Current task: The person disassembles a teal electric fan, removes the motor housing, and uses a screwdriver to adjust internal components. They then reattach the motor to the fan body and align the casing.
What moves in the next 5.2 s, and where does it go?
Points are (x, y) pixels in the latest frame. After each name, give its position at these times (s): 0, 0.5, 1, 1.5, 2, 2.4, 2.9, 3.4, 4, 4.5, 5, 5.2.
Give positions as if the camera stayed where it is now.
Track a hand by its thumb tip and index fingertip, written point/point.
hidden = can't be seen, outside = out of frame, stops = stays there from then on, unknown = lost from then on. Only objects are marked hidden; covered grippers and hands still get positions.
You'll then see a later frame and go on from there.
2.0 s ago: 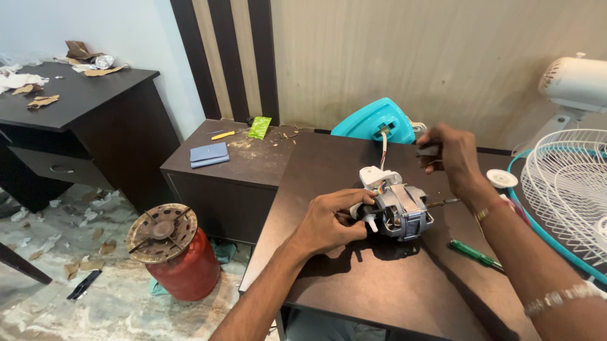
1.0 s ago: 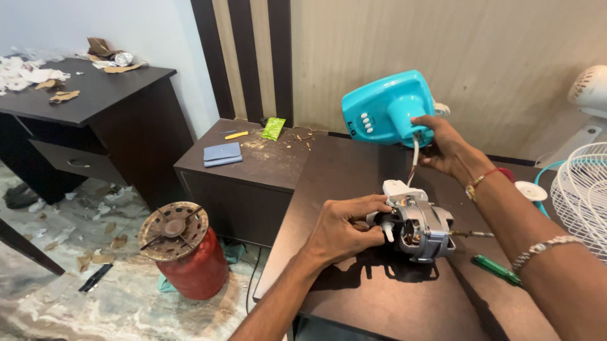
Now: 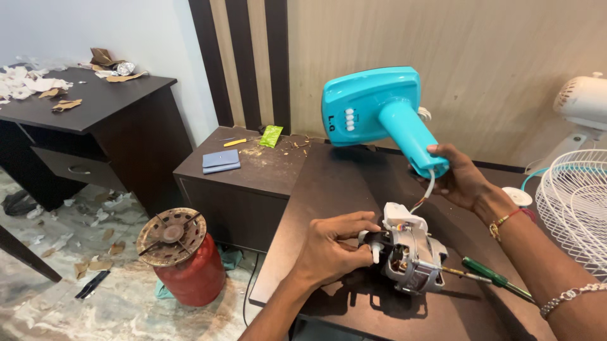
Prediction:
teal fan base: (384, 114) (359, 135) (369, 141) stops
metal fan motor: (410, 257) (411, 265) (409, 265) (410, 264) (411, 262) (413, 259) (425, 259) (433, 257) (438, 253) (426, 234) (421, 229) (418, 228)
black gearbox cover: hidden hidden hidden (458, 247) (453, 243) (455, 239) (467, 235) hidden hidden (509, 198) (473, 207) (433, 222)
left hand: (367, 252)/(373, 228) (367, 257)/(373, 233) (366, 258)/(371, 231) (360, 252)/(371, 229) (362, 248)/(376, 235) (366, 288)/(384, 231) (383, 273)/(396, 229) (406, 282)/(409, 219) (434, 288)/(427, 217) (426, 273)/(408, 206) (424, 266)/(400, 201) (423, 265)/(399, 201)
right hand: (432, 147)/(416, 159) (435, 165)/(422, 179) (445, 187)/(444, 199) (439, 311)/(438, 244) (431, 290)/(435, 239) (435, 284)/(434, 235) (452, 277)/(446, 234) (466, 252)/(454, 231) (472, 240)/(458, 215) (527, 201)/(502, 185) (476, 220)/(469, 195) (443, 232)/(445, 210)

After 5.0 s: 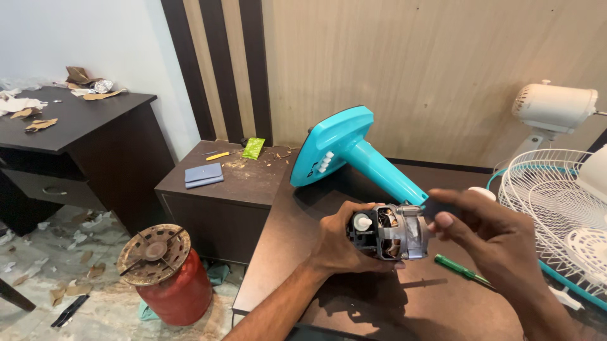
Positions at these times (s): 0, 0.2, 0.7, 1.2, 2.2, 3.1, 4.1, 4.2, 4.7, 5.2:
black gearbox cover: (438, 208) (403, 225) (376, 217) (366, 227) (363, 227) (362, 227) (366, 229) stops
small metal screw: hidden hidden hidden hidden hidden hidden (606, 324) (606, 323) (517, 273) (431, 225)
right hand: (441, 220)/(434, 198) (412, 233)/(414, 213) (385, 226)/(383, 202) (372, 230)/(375, 212) (362, 259)/(363, 180) (470, 266)/(482, 243) outside outside (526, 290)/(526, 273) (436, 234)/(438, 218)

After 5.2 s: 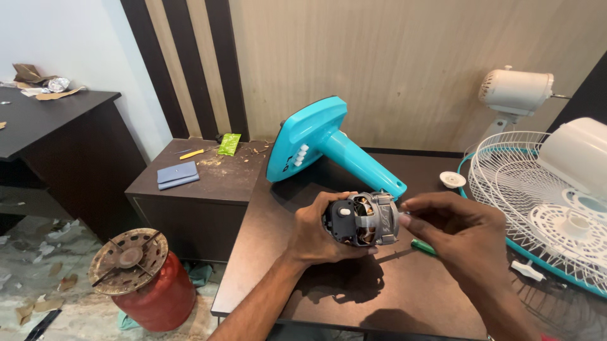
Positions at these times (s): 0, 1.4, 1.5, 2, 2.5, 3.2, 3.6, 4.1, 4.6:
small metal screw: (401, 210) (349, 206) (351, 206) stops
small metal screw: hidden hidden hidden hidden hidden hidden hidden (495, 259) (372, 235)
right hand: (406, 219)/(408, 203) (353, 210)/(350, 157) (356, 209)/(353, 156) (384, 212)/(391, 177) (470, 260)/(478, 251) (553, 301)/(558, 280) (560, 289)/(570, 295) (506, 269)/(509, 260) (377, 247)/(380, 227)

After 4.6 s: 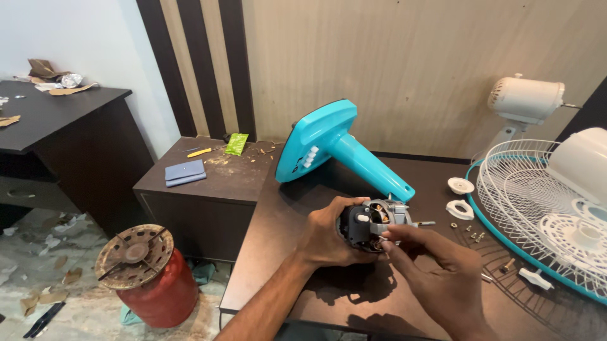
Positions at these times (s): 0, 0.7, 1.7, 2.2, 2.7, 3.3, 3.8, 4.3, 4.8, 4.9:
black gearbox cover: (358, 224) (354, 217) (355, 220) (352, 219) (352, 218) (350, 216) (350, 216) (353, 217) (349, 227) (347, 228)
green-handled screwdriver: (452, 262) (452, 262) (452, 262) (452, 262) (452, 262) (450, 208) (421, 184) (403, 189) (403, 189) (407, 191)
small metal screw: (366, 209) hidden (364, 207) (360, 203) (359, 202) (357, 200) (357, 198) (361, 201) stops
small metal screw: (383, 238) (352, 241) (349, 238) (348, 234) (348, 232) (346, 230) (345, 229) (347, 230) (344, 242) (342, 244)
left hand: (381, 255)/(363, 200) (375, 253)/(362, 200) (371, 242)/(359, 197) (372, 244)/(354, 195) (377, 251)/(356, 195) (375, 251)/(355, 195) (378, 249)/(352, 193) (379, 251)/(352, 196) (374, 256)/(358, 196) (374, 256)/(356, 198)
right hand: (388, 250)/(391, 229) (358, 250)/(355, 226) (357, 253)/(365, 214) (357, 251)/(365, 213) (438, 236)/(444, 227) (448, 219)/(445, 213) (441, 174)/(436, 179) (426, 179)/(422, 181) (425, 182)/(423, 185) (426, 187)/(428, 186)

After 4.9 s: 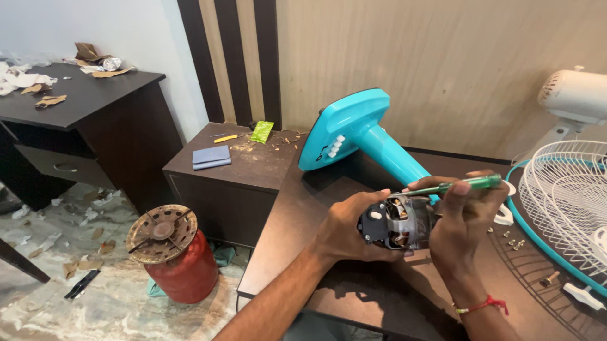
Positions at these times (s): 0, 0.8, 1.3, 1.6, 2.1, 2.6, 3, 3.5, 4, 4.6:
right hand: (466, 185)/(467, 184) (429, 221)/(459, 213) (425, 220)/(453, 215) (420, 218)/(442, 207) (408, 221)/(444, 208) (399, 219)/(448, 219) (403, 216)/(448, 218) (412, 211)/(467, 213) (415, 214)/(462, 216) (408, 213)/(454, 203)

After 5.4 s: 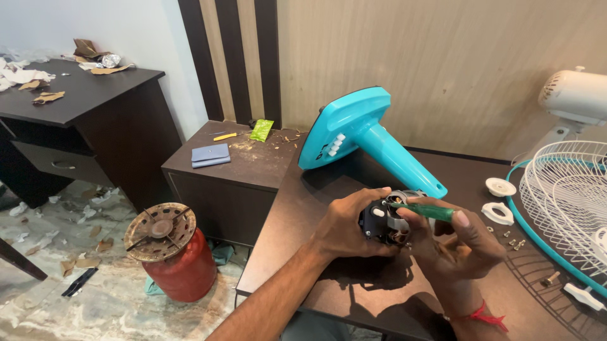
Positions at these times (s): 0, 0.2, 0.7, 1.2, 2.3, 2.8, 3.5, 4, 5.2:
right hand: (407, 215)/(457, 198) (405, 214)/(459, 203) (418, 209)/(456, 207) (403, 218)/(458, 204) (410, 214)/(445, 203) (408, 214)/(455, 202) (409, 217)/(459, 206) (420, 215)/(449, 220) (413, 209)/(435, 204)

